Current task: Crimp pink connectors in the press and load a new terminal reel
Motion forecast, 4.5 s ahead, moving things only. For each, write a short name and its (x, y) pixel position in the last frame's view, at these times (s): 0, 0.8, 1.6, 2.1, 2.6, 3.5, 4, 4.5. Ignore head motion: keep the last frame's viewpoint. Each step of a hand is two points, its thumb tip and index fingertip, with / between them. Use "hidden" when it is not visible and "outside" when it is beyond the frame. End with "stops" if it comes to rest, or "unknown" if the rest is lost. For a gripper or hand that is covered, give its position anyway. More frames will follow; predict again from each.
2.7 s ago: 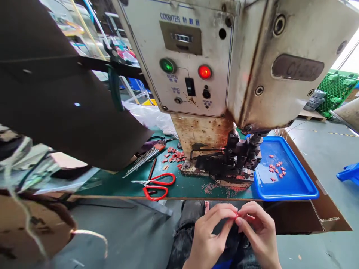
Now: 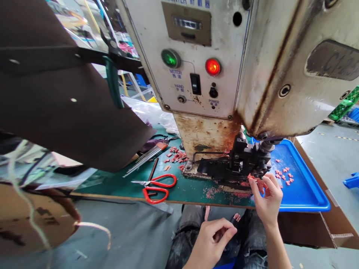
red-handled scissors: (154, 185) (154, 185) (154, 185) (154, 185) (154, 185) (177, 233) (202, 247) (208, 244)
small pink connector: hidden hidden hidden hidden hidden (152, 230) (192, 231) (196, 242)
left hand: (235, 227)/(232, 242) (235, 227)/(232, 242) (235, 230)/(231, 245) (178, 185)/(180, 191) (174, 171)/(178, 170) (145, 244)/(151, 229) (187, 236)/(193, 229) (194, 246)/(194, 247)
right hand: (252, 178)/(255, 190) (252, 178)/(256, 187) (252, 177)/(254, 186) (289, 196)/(290, 192) unknown

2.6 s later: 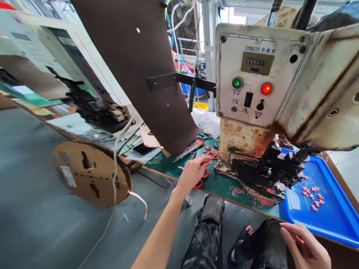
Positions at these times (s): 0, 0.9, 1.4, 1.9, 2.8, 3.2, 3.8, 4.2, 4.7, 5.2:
red-handled scissors: (200, 176) (213, 211) (232, 229) (238, 228) (239, 238) (233, 233) (235, 239) (233, 235) (243, 241) (234, 234)
small pink connector: hidden (198, 202) (223, 214) (226, 224) (225, 226) (220, 223) (220, 229) (223, 220) (226, 223) (222, 213)
left hand: (209, 163)/(212, 163) (195, 209)/(197, 201) (220, 216)/(224, 212) (225, 226)/(224, 228) (229, 229)/(222, 234) (224, 231)/(217, 237) (225, 233)/(217, 241) (224, 223)/(224, 232) (220, 223)/(223, 234) (223, 209)/(221, 215)

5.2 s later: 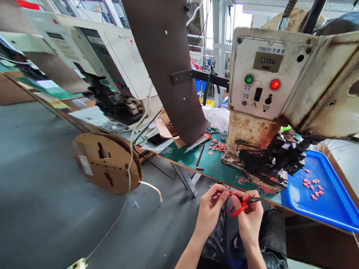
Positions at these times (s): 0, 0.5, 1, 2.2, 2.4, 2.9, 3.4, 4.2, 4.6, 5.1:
red-handled scissors: (242, 206) (245, 196) (236, 204) stops
small pink connector: (231, 193) (230, 186) (227, 170) (228, 173) (228, 174) (228, 175) stops
left hand: (231, 189)/(229, 195) (231, 185)/(229, 188) (227, 173)/(227, 170) (228, 177)/(229, 174) (228, 178)/(229, 174) (228, 179)/(230, 175) (227, 180)/(230, 176) (230, 180)/(231, 175) (228, 180)/(228, 176) (227, 181)/(228, 177)
right hand: (234, 195)/(243, 202) (235, 190)/(244, 188) (226, 200)/(225, 199) (228, 197)/(226, 197) (228, 198)/(225, 197) (227, 197)/(225, 198) (224, 199)/(225, 200) (227, 196)/(226, 201) (224, 199)/(225, 202) (223, 199)/(224, 204)

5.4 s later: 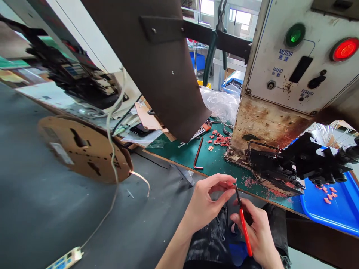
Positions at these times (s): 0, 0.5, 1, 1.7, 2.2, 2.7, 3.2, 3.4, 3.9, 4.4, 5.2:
red-handled scissors: (242, 216) (242, 216) (239, 213) (236, 206) (239, 208) (241, 209) (241, 209) (239, 208) (240, 208) (239, 208) (247, 216)
left hand: (234, 189)/(235, 184) (234, 191)/(233, 185) (235, 189)/(232, 183) (235, 185)/(230, 179) (236, 188)/(231, 181) (236, 191)/(232, 184) (235, 190)/(232, 183) (235, 189)/(232, 182) (237, 189)/(235, 181) (238, 191)/(236, 183) (241, 195)/(236, 188)
right hand: (229, 214)/(229, 208) (228, 216)/(226, 214) (222, 209)/(231, 215) (227, 198)/(233, 208) (226, 202)/(234, 209) (225, 204)/(237, 210) (225, 200)/(235, 208) (227, 198)/(235, 208) (228, 194)/(236, 207) (228, 197)/(236, 209) (231, 210)/(242, 219)

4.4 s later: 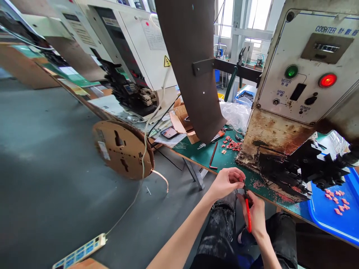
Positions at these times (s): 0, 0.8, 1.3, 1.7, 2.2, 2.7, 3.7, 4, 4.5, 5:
red-handled scissors: (247, 205) (254, 212) (253, 210) (253, 222) outside outside (278, 267) outside (266, 258) (270, 243)
small pink connector: (243, 182) (246, 184) (245, 183) (245, 194) (271, 238) (269, 238) (265, 236) (263, 228) (233, 165) (237, 167)
left hand: (247, 189)/(245, 182) (250, 190)/(246, 185) (250, 191)/(245, 185) (247, 202)/(246, 196) (275, 247)/(272, 237) (272, 244)/(267, 235) (270, 245)/(263, 237) (266, 233)/(259, 227) (234, 168)/(235, 167) (241, 172)/(237, 168)
right hand: (238, 193)/(244, 207) (241, 203)/(250, 215) (239, 204)/(250, 214) (238, 210)/(244, 221) (268, 247)/(274, 268) (265, 252)/outside (265, 249)/outside (273, 252)/(279, 268) (253, 254)/(254, 254) (257, 240)/(258, 228)

